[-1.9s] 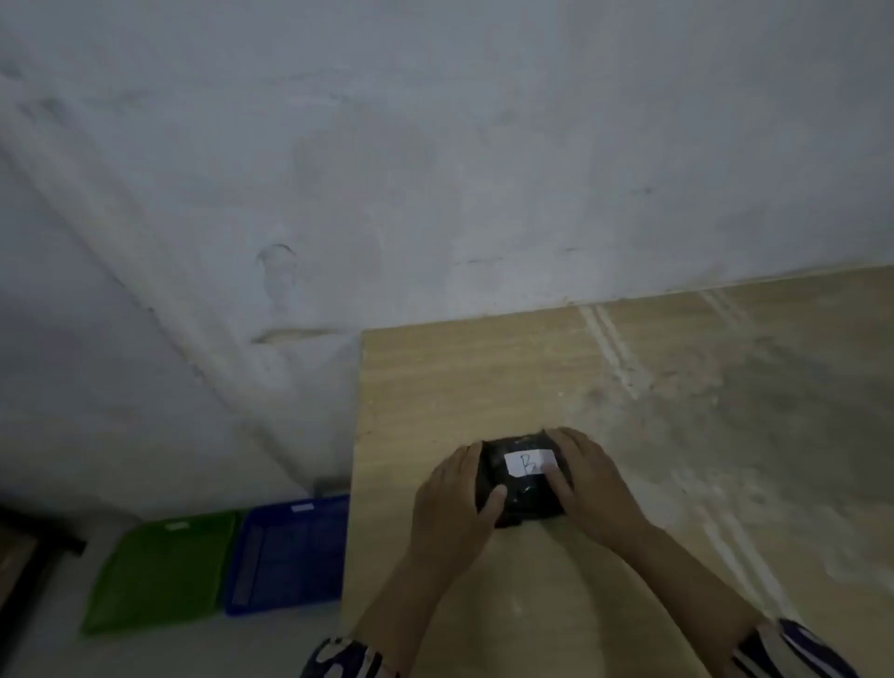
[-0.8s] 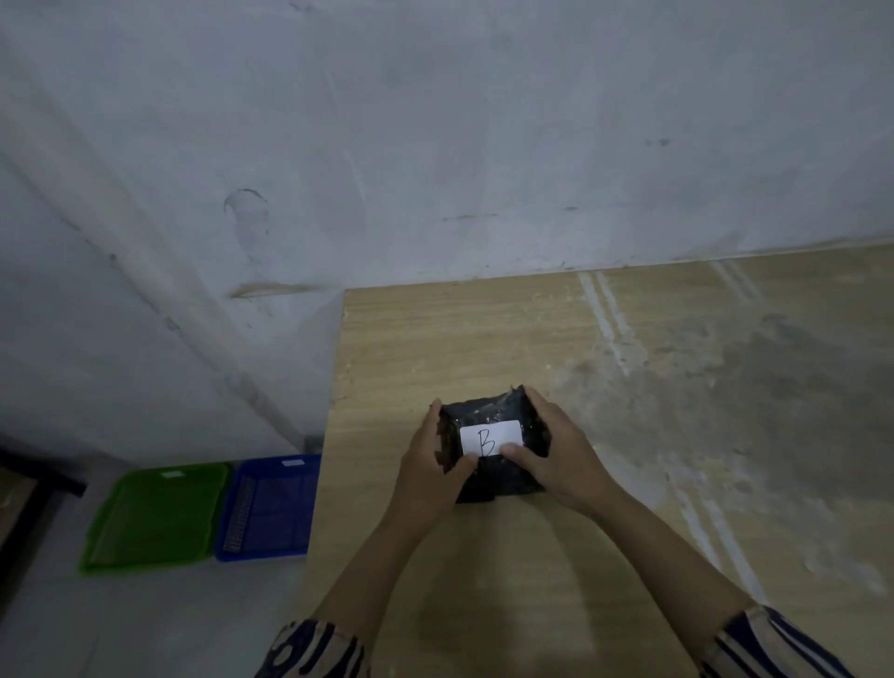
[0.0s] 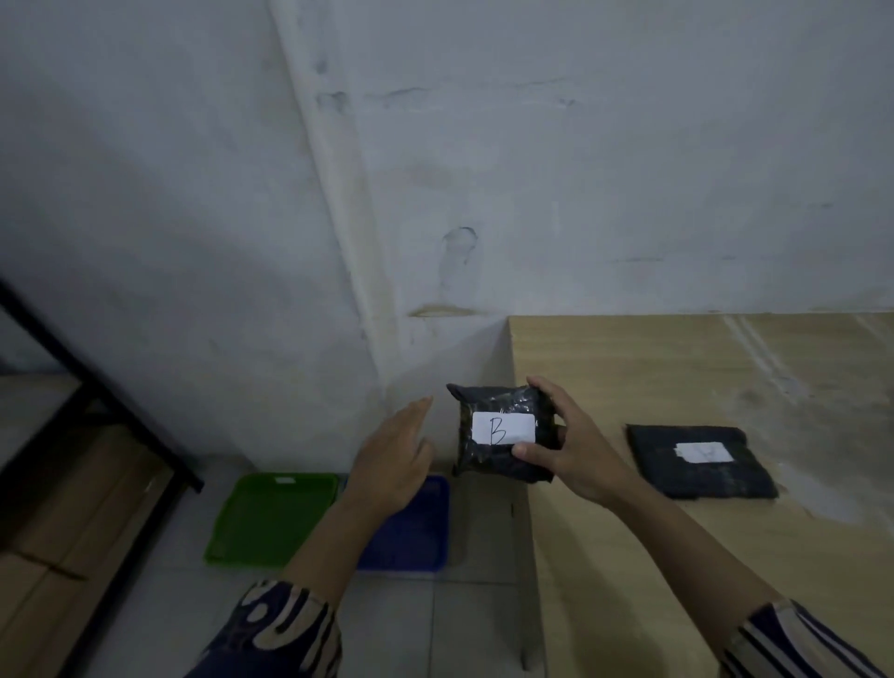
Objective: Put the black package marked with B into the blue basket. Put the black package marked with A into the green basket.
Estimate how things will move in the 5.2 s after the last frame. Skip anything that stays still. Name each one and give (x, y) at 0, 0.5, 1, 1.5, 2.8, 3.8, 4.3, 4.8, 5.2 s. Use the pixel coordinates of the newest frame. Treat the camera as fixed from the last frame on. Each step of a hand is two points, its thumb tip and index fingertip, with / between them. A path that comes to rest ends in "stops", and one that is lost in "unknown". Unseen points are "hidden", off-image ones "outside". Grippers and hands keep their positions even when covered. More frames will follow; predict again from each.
small black package marked B: (503, 433) (415, 446) (344, 456) (360, 506) (369, 509) stops
left hand: (427, 434)/(426, 390) (346, 447)/(343, 404) (315, 449)/(318, 421) (338, 504)/(340, 486) (350, 516)/(349, 495) (319, 471)/(323, 450) (336, 417)/(345, 390) (521, 461)/(520, 420) (631, 459)/(623, 418)
right hand: (512, 450)/(522, 378) (421, 463)/(430, 398) (344, 468)/(359, 426) (360, 512)/(371, 483) (369, 511)/(384, 495) (351, 472)/(371, 453) (367, 433)/(392, 403) (580, 470)/(597, 431) (705, 477)/(722, 444)

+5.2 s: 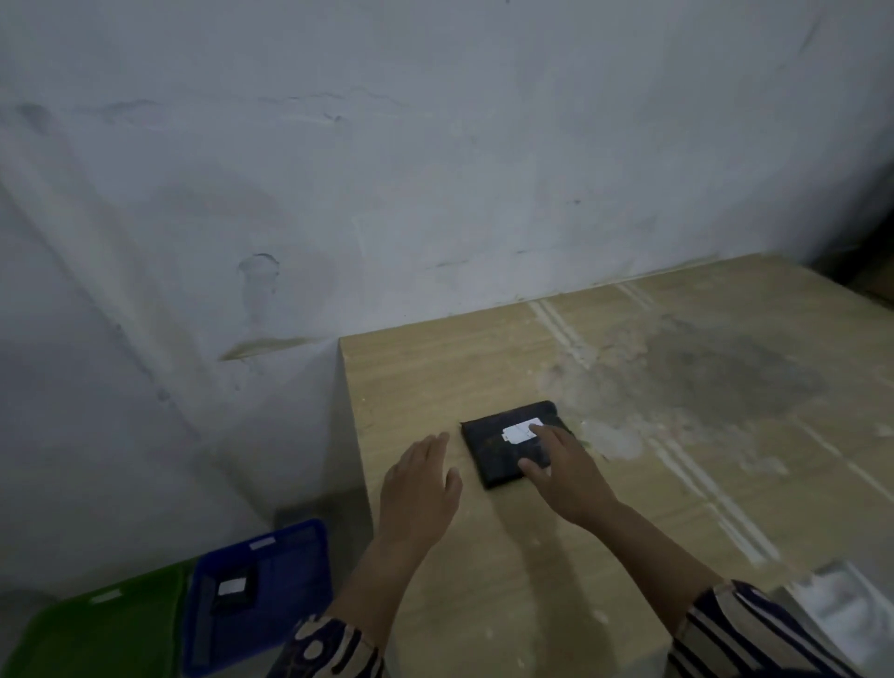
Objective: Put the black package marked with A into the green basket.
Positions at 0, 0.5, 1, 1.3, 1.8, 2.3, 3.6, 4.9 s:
flat black package marked A: (517, 440) (525, 437) (520, 415) (518, 367) (545, 313) (550, 275) (534, 317) (318, 496)
left hand: (454, 462)/(444, 423) (501, 443)/(478, 408) (502, 416)/(456, 375) (492, 371)/(473, 350) (522, 291)/(505, 274) (524, 290)/(521, 280) (500, 303)/(487, 286) (247, 503)/(224, 465)
right hand: (521, 458)/(531, 423) (548, 430)/(555, 404) (545, 415)/(552, 374) (542, 362)/(549, 316) (568, 305)/(582, 244) (585, 273)/(584, 241) (557, 301)/(586, 240) (356, 471)/(344, 431)

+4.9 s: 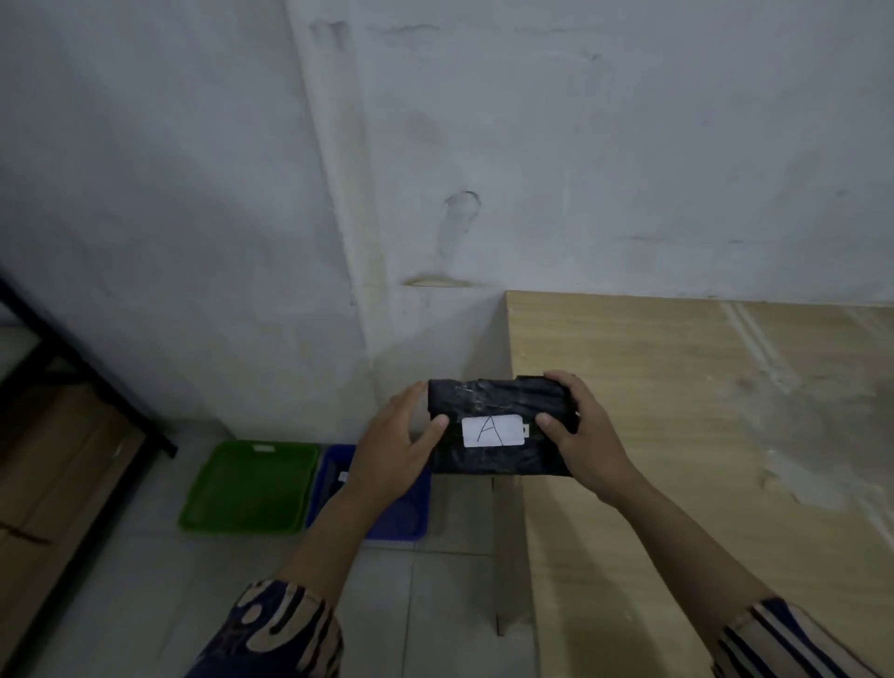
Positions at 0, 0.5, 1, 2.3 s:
flat black package marked A: (499, 426) (311, 428) (251, 416) (246, 475)
left hand: (443, 411)/(425, 373) (247, 418)/(244, 387) (198, 408)/(195, 390) (220, 465)/(217, 449)
right hand: (537, 417)/(536, 376) (342, 416)/(350, 382) (275, 407)/(283, 381) (260, 470)/(267, 456)

